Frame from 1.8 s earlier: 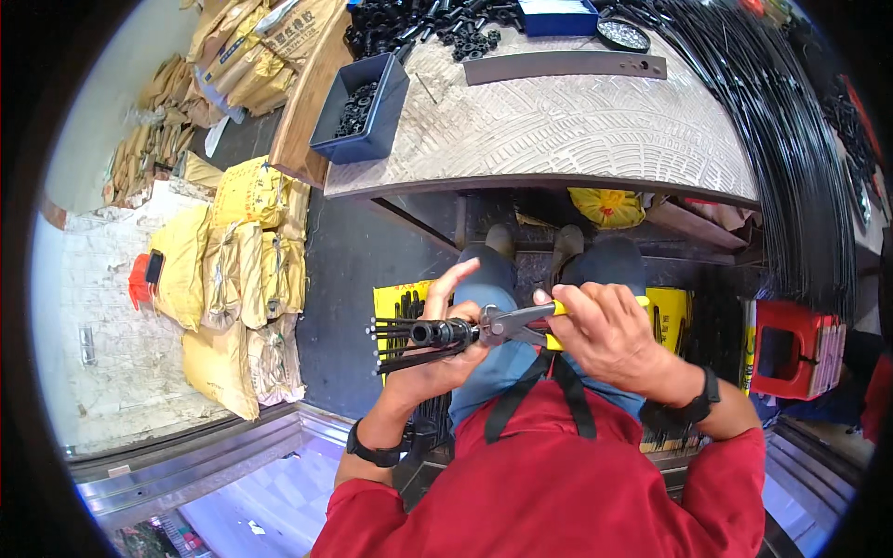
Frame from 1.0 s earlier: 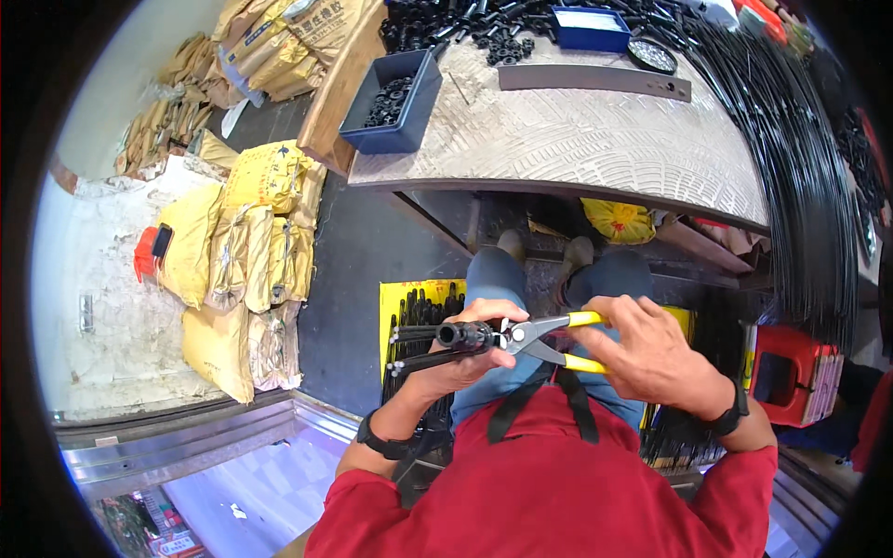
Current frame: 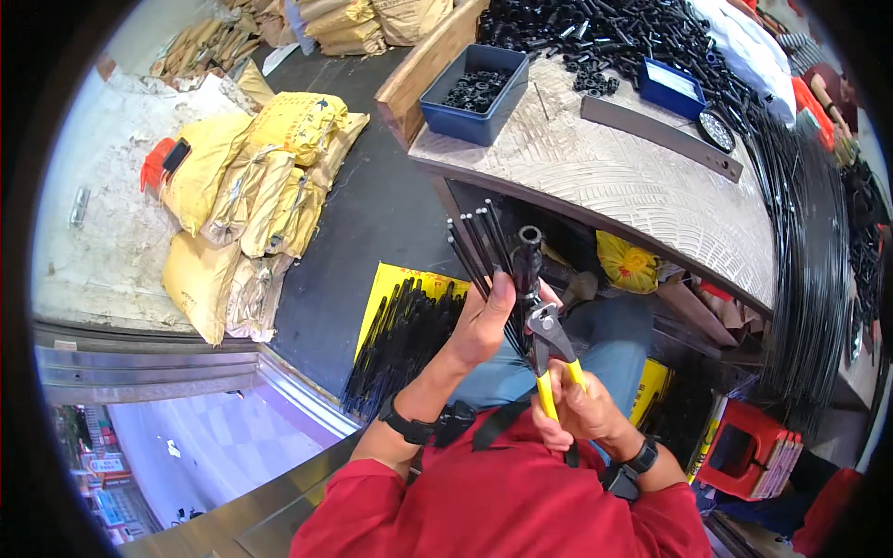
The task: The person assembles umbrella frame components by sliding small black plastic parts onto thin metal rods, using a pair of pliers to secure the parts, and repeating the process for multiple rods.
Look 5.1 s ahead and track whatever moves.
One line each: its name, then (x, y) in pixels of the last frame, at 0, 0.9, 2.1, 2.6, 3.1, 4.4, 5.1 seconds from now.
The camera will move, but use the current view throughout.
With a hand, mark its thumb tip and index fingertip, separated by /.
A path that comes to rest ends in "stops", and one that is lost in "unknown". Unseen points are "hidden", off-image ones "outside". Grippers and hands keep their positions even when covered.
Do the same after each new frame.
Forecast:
yellow-handled pliers: (553, 356) (600, 335) (731, 108) (685, 273) (724, 362) (624, 347) (630, 337)
bundle of black umbrella ribs with runner: (500, 265) (495, 286) (494, 271) (557, 336) (588, 382) (505, 338) (511, 321)
left hand: (500, 283)/(543, 294) (505, 307)/(541, 304) (500, 271)/(545, 261) (565, 348)/(587, 331) (595, 398)/(604, 367) (528, 365)/(566, 335) (536, 346)/(565, 322)
right hand: (582, 389)/(556, 397) (583, 369)/(590, 326) (704, 145)/(706, 146) (600, 328)/(609, 318) (619, 386)/(621, 378) (590, 363)/(589, 338) (656, 344)/(654, 302)

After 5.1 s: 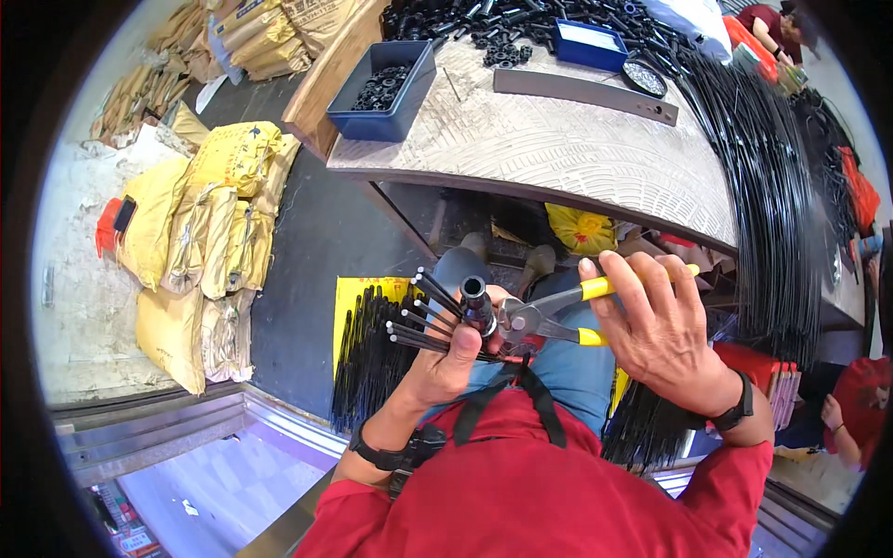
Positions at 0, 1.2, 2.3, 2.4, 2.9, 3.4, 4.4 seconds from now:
yellow-handled pliers: (565, 314) (563, 345) (625, 139) stops
bundle of black umbrella ribs with runner: (446, 315) (436, 345) (588, 288) (523, 289) (534, 304) (488, 284) (519, 286)
left hand: (471, 337)/(509, 305) (463, 366)/(503, 327) (543, 325)/(516, 243) (539, 322)/(528, 251) (540, 297)/(524, 277) (493, 305)/(509, 282) (533, 304)/(544, 286)
right hand: (612, 311)/(600, 268) (599, 373)/(588, 347) (526, 286)/(531, 302) (491, 323)/(494, 325) (545, 302)/(553, 287) (528, 135)/(515, 133) (498, 45)/(501, 43)

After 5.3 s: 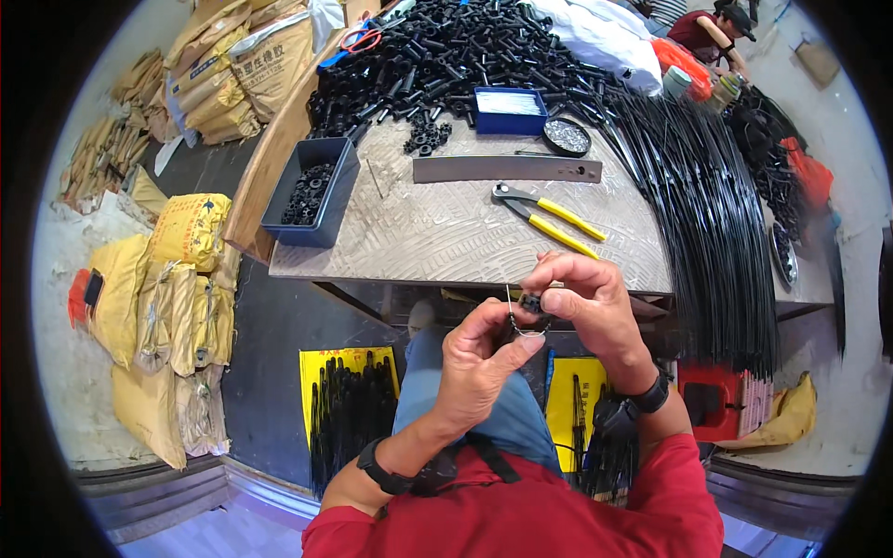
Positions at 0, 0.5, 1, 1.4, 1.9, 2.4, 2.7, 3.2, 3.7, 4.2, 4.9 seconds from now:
bundle of black umbrella ribs with runner: (513, 332) (493, 327) (488, 347) (490, 351) (454, 398) (447, 418) (442, 413) (432, 381) (417, 413) (437, 426) (408, 426)
small black plastic notched cap: (532, 301) (517, 302) (508, 313) (502, 323) (442, 357) (417, 419) (410, 413) (419, 369) (395, 417) (415, 427) (391, 401)
left hand: (539, 341)/(531, 315) (527, 329)/(518, 309) (501, 336)/(498, 311) (508, 345)/(503, 311) (436, 378)/(432, 348) (410, 434)/(426, 406) (407, 426)/(417, 402) (416, 382)/(407, 348) (407, 422)/(398, 380) (443, 435)/(425, 405) (369, 418)/(424, 387)
right hand: (539, 302)/(526, 293) (514, 318)/(530, 294) (525, 324)/(520, 307) (509, 338)/(508, 320) (452, 388)/(466, 372) (444, 434)/(447, 415) (433, 412)/(441, 385) (428, 391)/(435, 361) (424, 402)/(419, 389) (432, 414)/(422, 405) (542, 224)/(564, 212)

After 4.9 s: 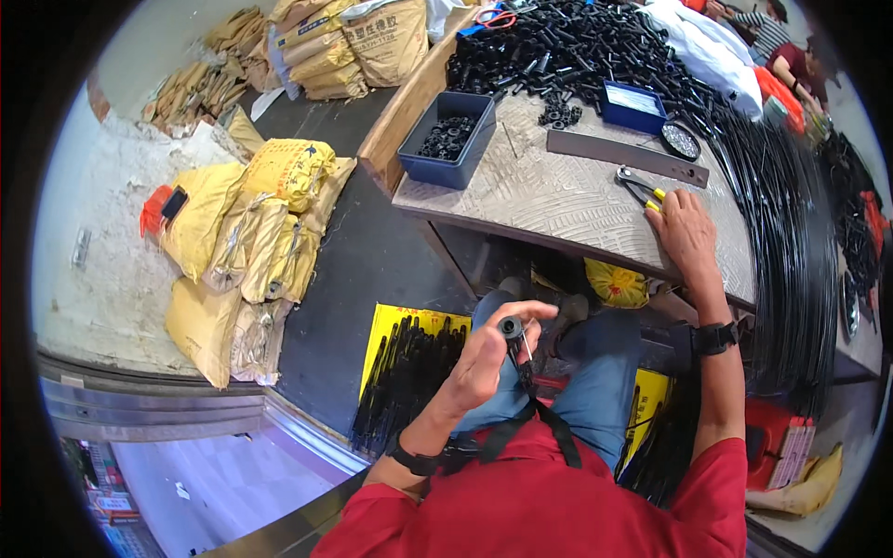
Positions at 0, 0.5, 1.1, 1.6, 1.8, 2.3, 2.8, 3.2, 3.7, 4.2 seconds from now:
yellow-handled pliers: (652, 197) (599, 309) (590, 360) (587, 378) (602, 374) (604, 396) (595, 374) (572, 363) (719, 143) (680, 120)
bundle of black umbrella ribs with runner: (519, 356) (518, 350) (528, 369) (533, 390) (539, 391) (547, 395) (543, 379) (527, 363) (529, 336) (518, 316)
small black plastic notched cap: (509, 328) (510, 328) (526, 355) (529, 382) (535, 384) (547, 388) (541, 372) (521, 346) (523, 329) (510, 308)
left hand: (491, 334)/(537, 326) (504, 340)/(529, 347) (543, 376)/(555, 322) (560, 413)/(563, 357) (566, 415)/(576, 361) (562, 434)/(588, 372) (564, 414)/(573, 354) (521, 364)/(548, 321) (516, 336)/(548, 319) (506, 306)/(533, 303)
right hand: (651, 213)/(671, 206) (629, 291)/(606, 265) (618, 389)/(628, 358) (630, 385)/(619, 358) (649, 367)/(640, 348) (637, 391)/(633, 361) (629, 383)/(609, 364) (577, 369)/(575, 359) (702, 159)/(705, 158) (678, 141)/(687, 140)

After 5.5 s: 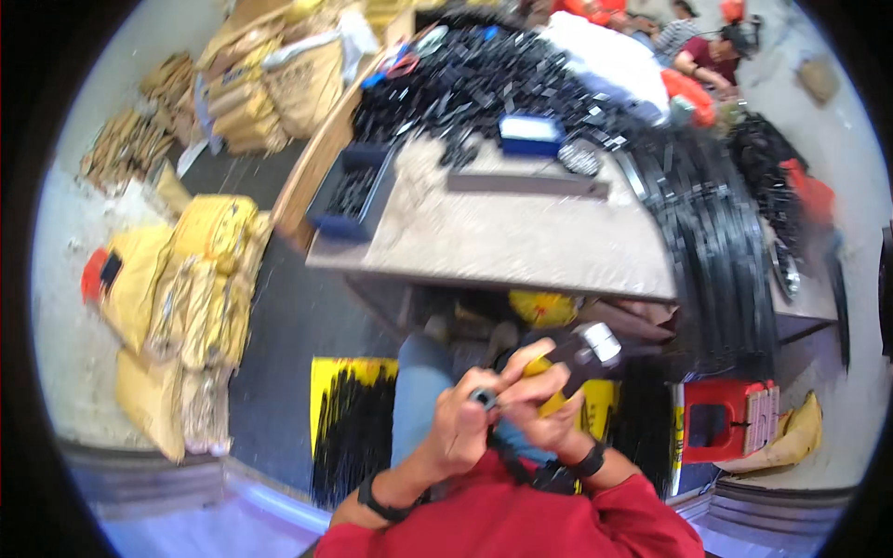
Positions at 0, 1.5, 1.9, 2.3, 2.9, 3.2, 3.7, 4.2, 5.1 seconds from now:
yellow-handled pliers: (565, 365) (499, 385) (505, 376) (491, 389) (515, 394) (505, 383) (557, 230) stops
bundle of black umbrella ribs with runner: (486, 412) (432, 405) (435, 402) (431, 406) (438, 407) (432, 390) (274, 394) (348, 424) hidden
small black plastic notched cap: (483, 399) (426, 391) (429, 389) (426, 394) (434, 397) (427, 380) hidden hidden hidden
left hand: (471, 406)/(501, 396) (418, 401)/(453, 380) (422, 402)/(460, 378) (419, 405)/(460, 370) (421, 405)/(462, 394) (421, 391)/(456, 364) (165, 543)/(140, 478) (351, 388)/(345, 383) (482, 389)/(472, 395)
right hand: (495, 406)/(504, 399) (531, 384)/(511, 362) (543, 373)/(526, 341) (531, 400)/(515, 385) (549, 416)/(531, 397) (530, 407)/(521, 381) (556, 249)/(572, 230) (515, 426)/(528, 419) (461, 420)/(465, 410)

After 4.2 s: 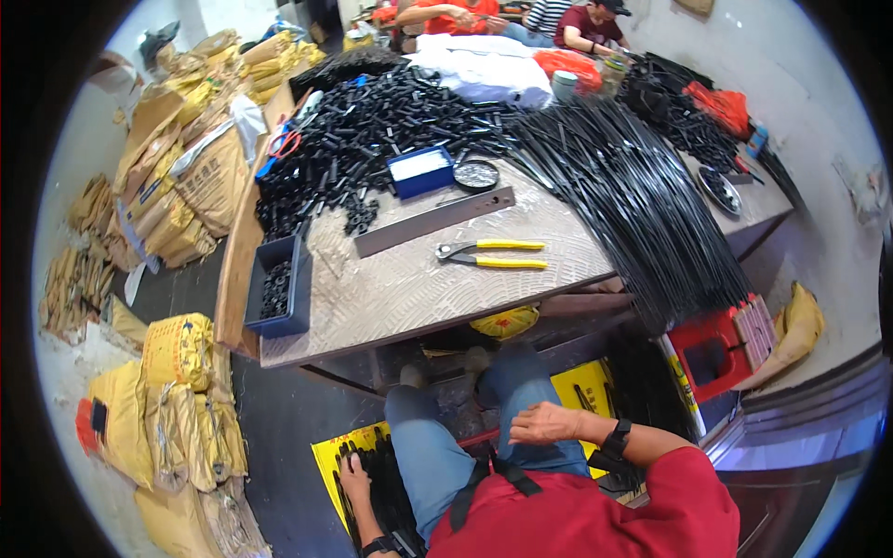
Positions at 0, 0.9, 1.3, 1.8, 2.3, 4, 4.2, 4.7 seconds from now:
left hand: (355, 457)/(348, 455) (476, 418)/(469, 425) (464, 420)/(456, 423) (465, 415)/(453, 428) (475, 410)/(458, 425) (481, 416)/(462, 429) stops
right hand: (515, 443)/(524, 432) (468, 452)/(469, 441) (451, 437)/(455, 426) (458, 444)/(457, 440) (461, 443)/(458, 438) (464, 449)/(458, 443) stops

